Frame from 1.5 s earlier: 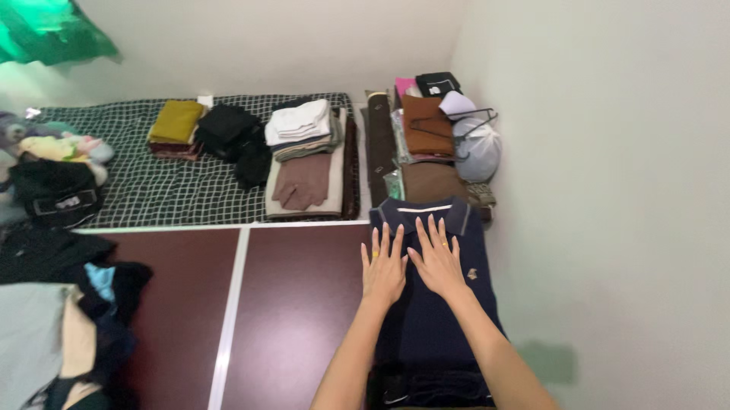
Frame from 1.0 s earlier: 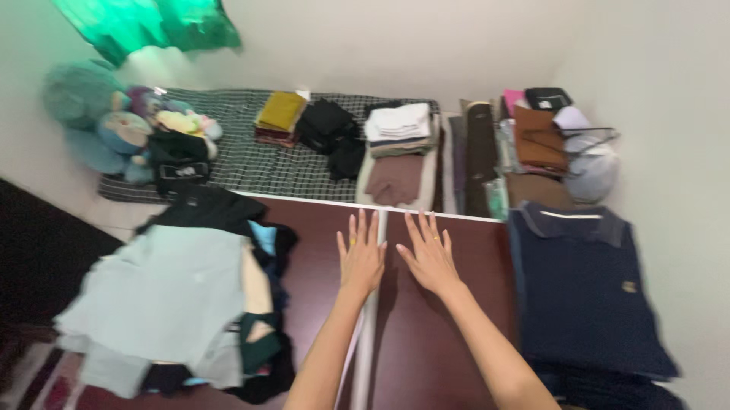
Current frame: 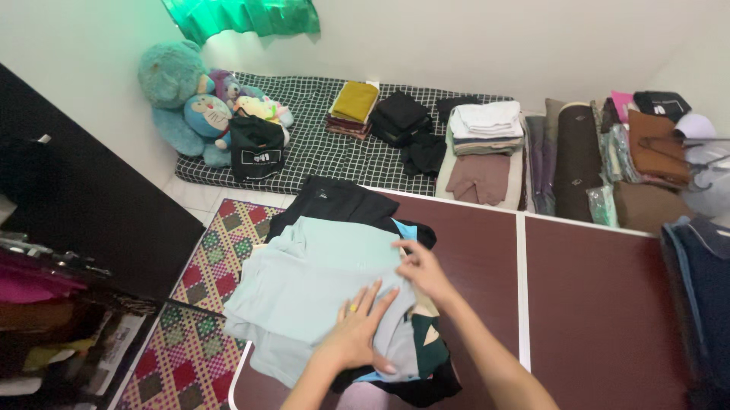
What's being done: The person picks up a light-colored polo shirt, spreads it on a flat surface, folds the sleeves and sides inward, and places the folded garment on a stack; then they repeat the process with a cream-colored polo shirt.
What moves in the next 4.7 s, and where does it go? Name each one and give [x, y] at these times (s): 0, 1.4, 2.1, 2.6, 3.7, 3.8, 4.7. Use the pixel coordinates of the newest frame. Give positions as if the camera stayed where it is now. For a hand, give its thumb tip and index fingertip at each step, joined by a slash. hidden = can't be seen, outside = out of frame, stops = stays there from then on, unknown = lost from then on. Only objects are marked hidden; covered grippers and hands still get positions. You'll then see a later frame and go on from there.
light blue-gray polo shirt: [317, 294] [633, 307] [532, 297] [530, 246] [471, 292] [475, 293] [465, 251]
left hand: [387, 359]/[391, 291] [576, 242]/[557, 203] [478, 207]/[481, 219] [389, 127]/[396, 128] [296, 325]/[321, 315] [307, 317]/[317, 293] [314, 254]/[313, 266]
right hand: [397, 270]/[392, 247] outside [550, 354]/[564, 318] [692, 286]/[685, 275] [643, 387]/[637, 379] [650, 371]/[641, 367] [606, 299]/[604, 279]

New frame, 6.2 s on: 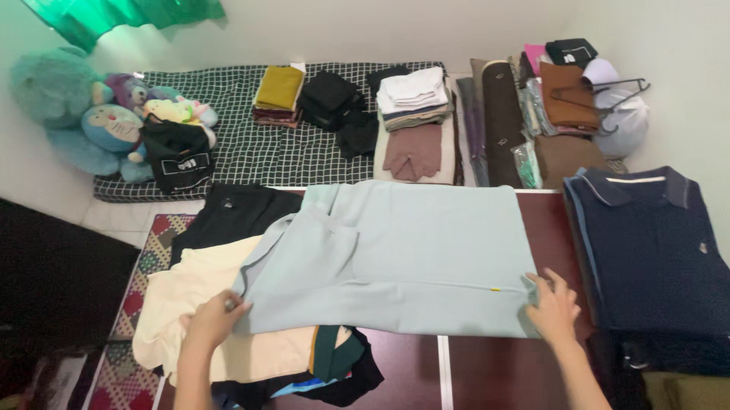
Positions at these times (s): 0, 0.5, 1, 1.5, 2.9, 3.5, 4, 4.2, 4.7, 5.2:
light blue-gray polo shirt: [394, 260] [403, 265] [401, 258] [396, 259] [389, 258] [387, 258] [376, 263] [377, 263] [382, 257] [384, 254]
left hand: [250, 308]/[238, 308] [307, 238]/[292, 217] [284, 279]/[297, 257] [300, 297]/[290, 267] [239, 223]/[231, 219] [294, 235]/[284, 214] [348, 281]/[347, 266] [360, 293]/[354, 276] [311, 271]/[292, 253] [256, 330]/[240, 296]
right hand: [532, 310]/[528, 277] [360, 261]/[364, 237] [366, 276]/[356, 268] [360, 280]/[353, 270] [473, 285]/[478, 274] [472, 283]/[479, 273] [529, 304]/[523, 289] [544, 301]/[543, 293] [533, 289]/[548, 278] [552, 302]/[544, 295]

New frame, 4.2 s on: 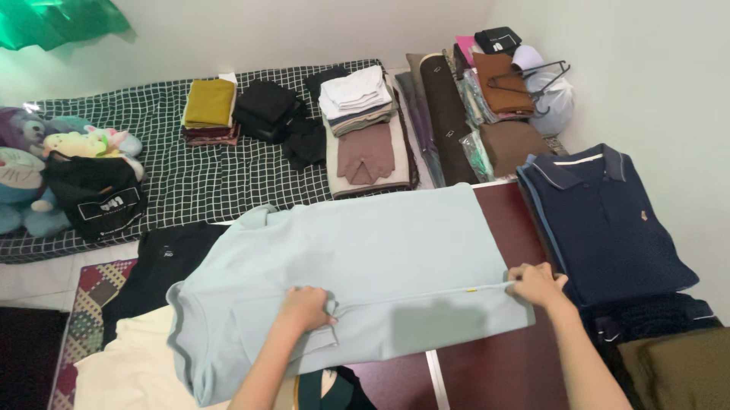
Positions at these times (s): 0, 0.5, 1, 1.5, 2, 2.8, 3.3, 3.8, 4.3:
light blue-gray polo shirt: [348, 285] [351, 279] [353, 275] [358, 276] [346, 283] [359, 280] [351, 269] [355, 260] [352, 300]
left hand: [335, 322]/[325, 304] [277, 310]/[253, 294] [225, 389]/[200, 354] [220, 397]/[196, 362] [306, 335]/[295, 303] [235, 230]/[211, 223] [248, 235]/[229, 239] [229, 206]/[235, 191] [212, 336]/[220, 313]
right hand: [514, 292]/[512, 284] [502, 281]/[514, 267] [521, 292]/[513, 286] [528, 307]/[519, 296] [500, 284]/[494, 272] [464, 203]/[472, 191] [439, 188]/[453, 182] [458, 174]/[464, 151] [493, 268]/[485, 256]

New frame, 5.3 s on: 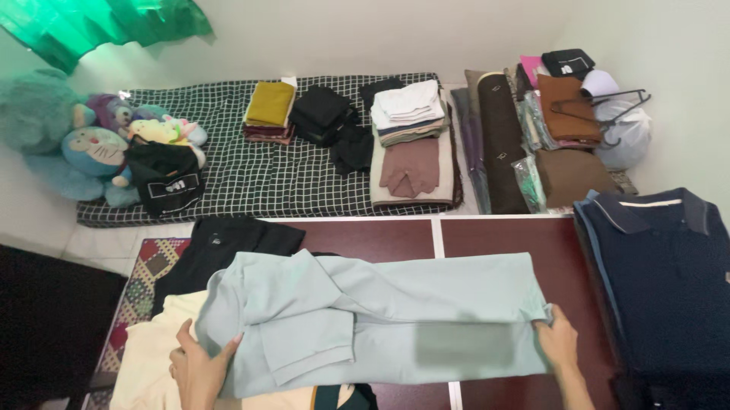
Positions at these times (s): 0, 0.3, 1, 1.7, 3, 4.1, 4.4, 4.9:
light blue-gray polo shirt: [374, 321] [389, 316] [400, 318] [398, 315] [397, 312] [384, 312] [384, 312] [374, 316]
left hand: [238, 338]/[184, 325] [241, 353]/[207, 318] [289, 298]/[252, 258] [257, 373]/[282, 348] [252, 265]/[238, 240] [368, 295]/[360, 262] [361, 310]/[377, 285] [376, 316]/[378, 313]
right hand: [536, 317]/[549, 307] [548, 309]/[563, 298] [329, 283]/[332, 261] [394, 339]/[367, 347] [510, 280]/[516, 257] [424, 294]/[433, 264] [460, 299]/[474, 270] [520, 304]/[515, 288]

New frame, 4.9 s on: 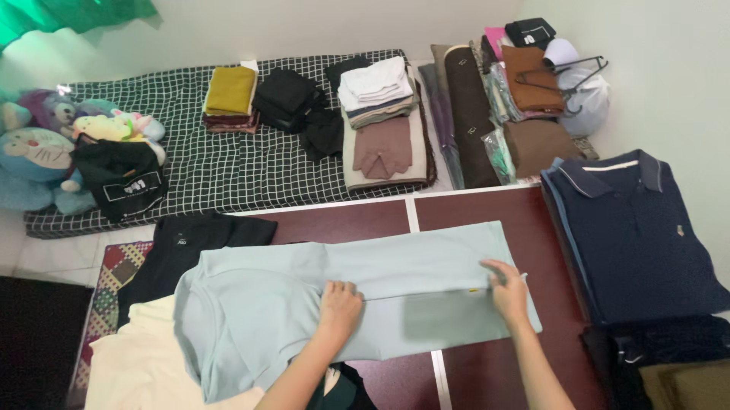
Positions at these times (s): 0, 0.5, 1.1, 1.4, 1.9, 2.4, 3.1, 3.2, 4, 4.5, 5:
light blue-gray polo shirt: [351, 304] [352, 304] [353, 299] [354, 300] [363, 301] [367, 298] [373, 299] [373, 299] [358, 302] stops
left hand: [354, 303]/[355, 300] [412, 318]/[413, 307] [389, 317]/[387, 309] [368, 308]/[369, 302] [365, 320]/[362, 300] [270, 333]/[225, 309] [231, 375]/[208, 363] [224, 375]/[205, 362] [381, 329]/[368, 282] [374, 343]/[366, 286] [383, 336]/[366, 286]
right hand: [491, 277]/[485, 262] [478, 322]/[456, 296] [543, 306]/[544, 298] [525, 288]/[527, 275] [486, 302]/[481, 280] [318, 324]/[313, 296] [300, 369]/[286, 349] [299, 369]/[285, 351] [508, 297]/[542, 281] [499, 297]/[501, 263] [516, 283]/[515, 258]

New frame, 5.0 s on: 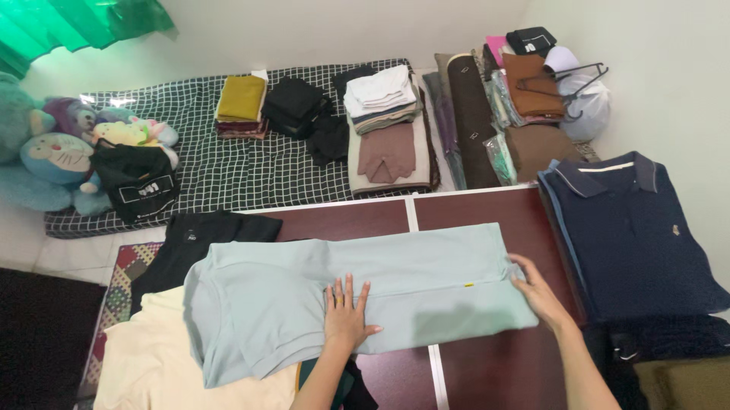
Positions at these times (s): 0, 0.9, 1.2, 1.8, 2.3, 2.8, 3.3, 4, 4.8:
light blue-gray polo shirt: [359, 296] [364, 297] [366, 295] [305, 288] [308, 285] [307, 289] [299, 295] [326, 269] [495, 290]
left hand: [382, 329]/[366, 280] [383, 331]/[368, 279] [389, 343]/[382, 293] [226, 246]/[239, 239] [253, 265]/[259, 238] [231, 252]/[246, 243] [222, 247]/[243, 241] [243, 237]/[243, 224] [424, 218]/[408, 212]
right hand: [513, 278]/[512, 255] [515, 285]/[500, 267] [503, 266]/[494, 240] [237, 315]/[232, 266] [228, 342]/[219, 319] [244, 364]/[231, 349] [244, 364]/[233, 350] [376, 279]/[378, 261] [607, 229]/[621, 209]

